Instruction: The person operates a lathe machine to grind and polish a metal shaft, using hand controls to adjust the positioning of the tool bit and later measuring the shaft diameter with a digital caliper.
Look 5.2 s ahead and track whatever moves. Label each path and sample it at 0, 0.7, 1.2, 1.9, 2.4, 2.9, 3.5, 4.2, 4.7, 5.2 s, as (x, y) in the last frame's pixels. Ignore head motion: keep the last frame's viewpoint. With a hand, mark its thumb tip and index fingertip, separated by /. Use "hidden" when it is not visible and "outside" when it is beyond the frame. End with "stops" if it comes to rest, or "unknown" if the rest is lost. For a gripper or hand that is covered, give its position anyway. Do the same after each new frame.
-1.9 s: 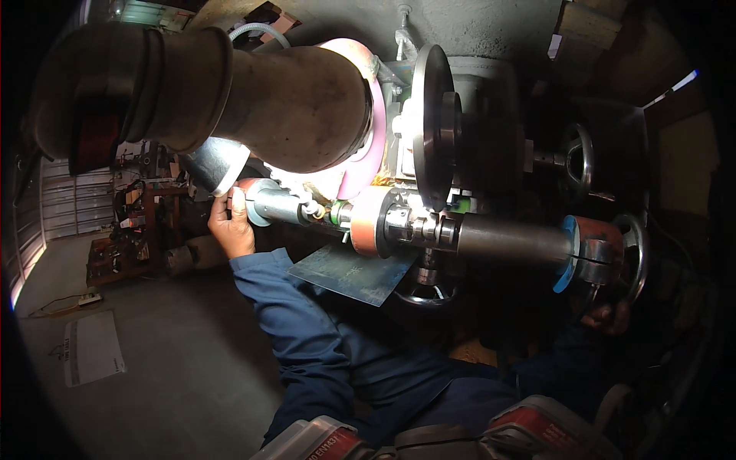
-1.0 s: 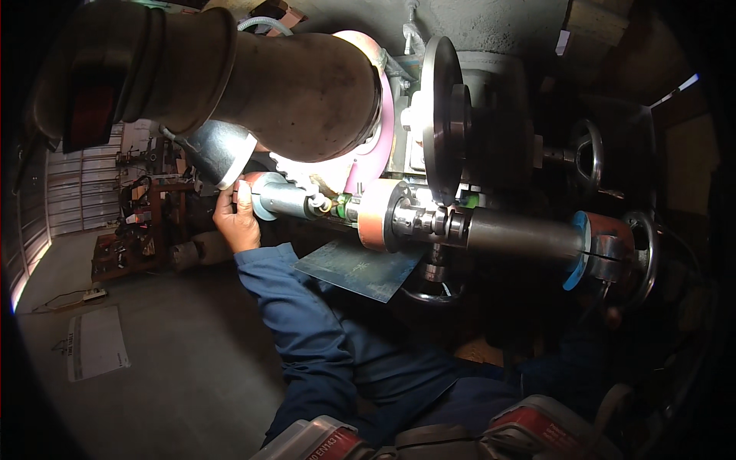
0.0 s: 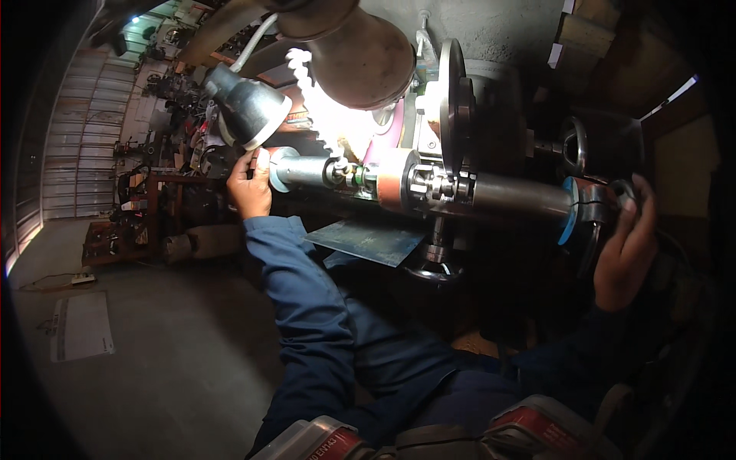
large chrome spindle handwheel: (621, 213) (616, 215) (632, 199) (647, 194) (620, 221) stops
metal shaft and spindle assembly: (397, 181) (401, 184) (432, 159) (461, 145) (387, 152) (365, 133) (335, 134) (349, 143) (347, 144) (332, 135)
left hand: (264, 152)/(261, 150) (274, 146)/(262, 138) (276, 140)/(263, 134) (280, 139)/(276, 132) (271, 137)/(279, 132) (259, 131)/(266, 126) (240, 136)/(249, 131) (253, 138)/(260, 132) (248, 141)/(257, 135) (245, 137)/(249, 130)
right hand: (634, 199)/(635, 172) (634, 209)/(639, 176) (620, 133)/(622, 159) (604, 154)/(610, 167) (585, 296)/(613, 271) unknown

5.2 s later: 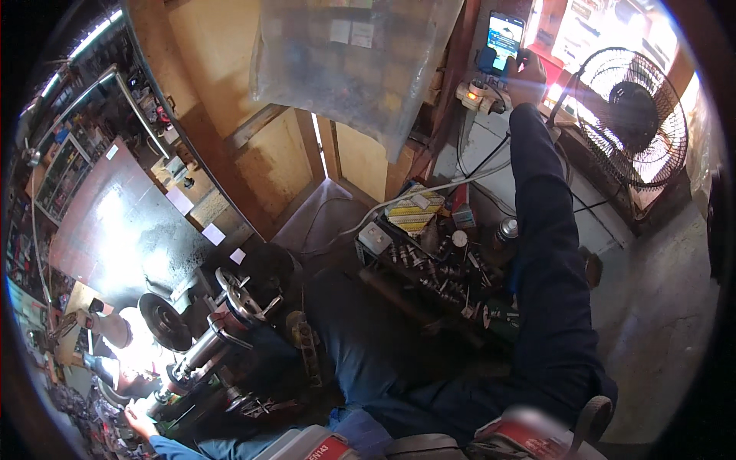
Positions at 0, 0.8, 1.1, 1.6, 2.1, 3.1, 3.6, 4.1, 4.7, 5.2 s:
green digital caliper: hidden hidden hidden hidden hidden hidden hidden hidden (509, 145) (279, 243)
metal shaft and spindle assembly: (176, 378) (185, 377) (184, 378) (179, 378) (182, 379) (176, 381) (174, 381) (201, 372) (203, 367) (191, 374)
right hand: (512, 57)/(521, 52) (511, 56)/(521, 52) (511, 55)/(521, 51) (510, 56)/(522, 51) (510, 56)/(521, 51) (499, 258)/(504, 249) (522, 296)/(529, 289) (528, 304)/(529, 286) (505, 184)/(504, 188) (286, 266)/(297, 261)

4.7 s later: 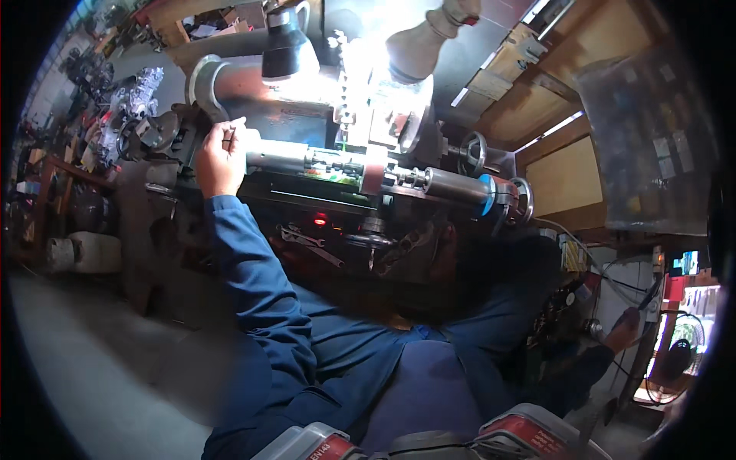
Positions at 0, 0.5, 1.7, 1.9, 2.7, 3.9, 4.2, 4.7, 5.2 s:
green digital caliper: (647, 299) (571, 197) (377, 198) (363, 198) (359, 197) (365, 195) stops
metal shaft and spindle assembly: (373, 171) (378, 170) (347, 152) (347, 152) (336, 147) (330, 147) (327, 145) (321, 146) (320, 146)
right hand: (629, 309)/(623, 309) (564, 214)/(555, 213) (382, 234)/(366, 226) (366, 228)/(346, 223) (360, 223)/(339, 226) (374, 218)/(340, 247) stops

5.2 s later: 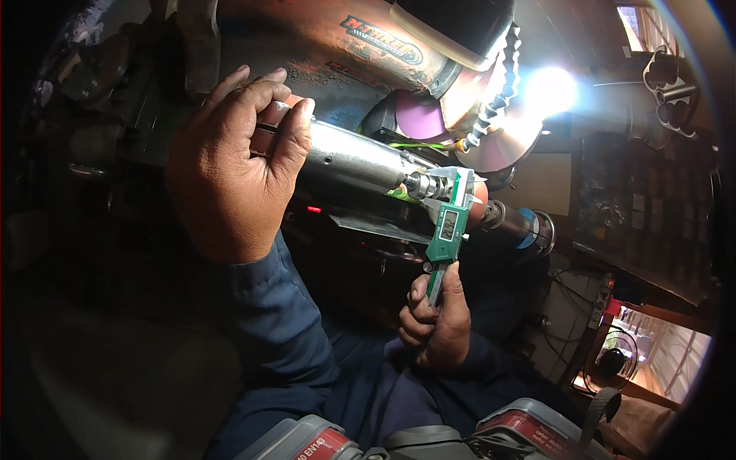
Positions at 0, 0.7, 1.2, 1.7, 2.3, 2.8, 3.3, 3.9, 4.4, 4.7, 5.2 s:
green digital caliper: (449, 230) (446, 230) (447, 230) (448, 231) (542, 280) (592, 348) (518, 339) hidden hidden hidden hidden
metal shaft and spindle assembly: (467, 195) (464, 196) (467, 195) (468, 197) (452, 198) (330, 127) (279, 102) (279, 101) (349, 134) (350, 132) (348, 140)
left hand: (306, 103)/(283, 90) (302, 104)/(280, 89) (305, 103)/(285, 87) (304, 103)/(283, 88) (282, 93)/(276, 79) (190, 59)/(190, 50) (178, 33)/(163, 38) (176, 41)/(182, 30) (223, 48)/(216, 58) (231, 38)/(219, 55) (234, 43)/(221, 62)

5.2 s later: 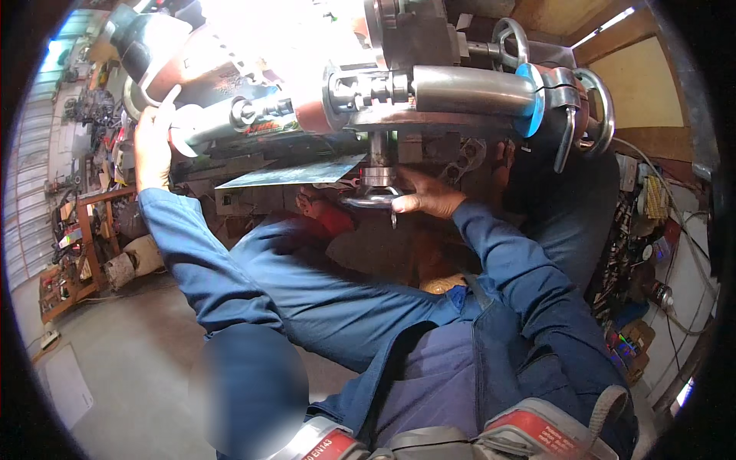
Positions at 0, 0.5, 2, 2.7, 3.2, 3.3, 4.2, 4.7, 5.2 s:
metal shaft and spindle assembly: (313, 101) (320, 99) (313, 100) (316, 101) (316, 102) (317, 102) (328, 102) (333, 102) (336, 95)
left hand: (166, 105)/(170, 116) (167, 105)/(171, 116) (162, 112)/(169, 116) (163, 113)/(170, 118) (162, 113)/(170, 119) (163, 113)/(170, 118) (184, 94)/(181, 99) stops
right hand: (396, 208)/(384, 169) (374, 210)/(371, 175) (392, 209)/(378, 170) (392, 206)/(380, 166) (382, 209)/(377, 172) (382, 209)/(375, 170) (624, 113)/(621, 82) (573, 138)/(582, 108) (588, 127)/(611, 98)

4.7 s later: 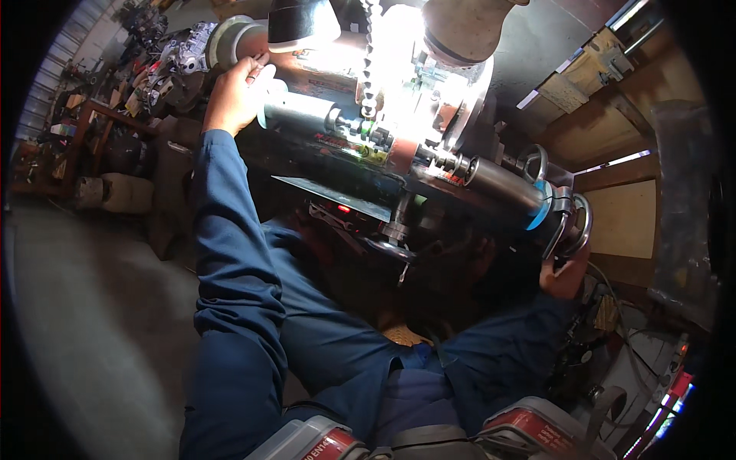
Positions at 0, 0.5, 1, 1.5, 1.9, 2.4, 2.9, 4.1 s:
large chrome spindle handwheel: (576, 228) (580, 226) (580, 220) (582, 223) (595, 234) (589, 229) (586, 226) (581, 224)
metal shaft and spindle assembly: (401, 153) (410, 150) (416, 145) (431, 145) (446, 148) (435, 146) (423, 143) (415, 149)
left hand: (271, 66)/(267, 65) (276, 67)/(267, 66) (267, 78)/(262, 65) (268, 80)/(262, 68) (275, 80)/(264, 69) (271, 78)/(265, 66) (272, 78)/(266, 66) (264, 80)/(260, 68)
right hand: (556, 247)/(570, 226) (571, 241)/(595, 225) (595, 205)/(597, 190) (585, 181)/(578, 191) (566, 192)/(564, 203) (585, 178)/(580, 192) (597, 207)/(596, 198) (544, 210)/(560, 185)

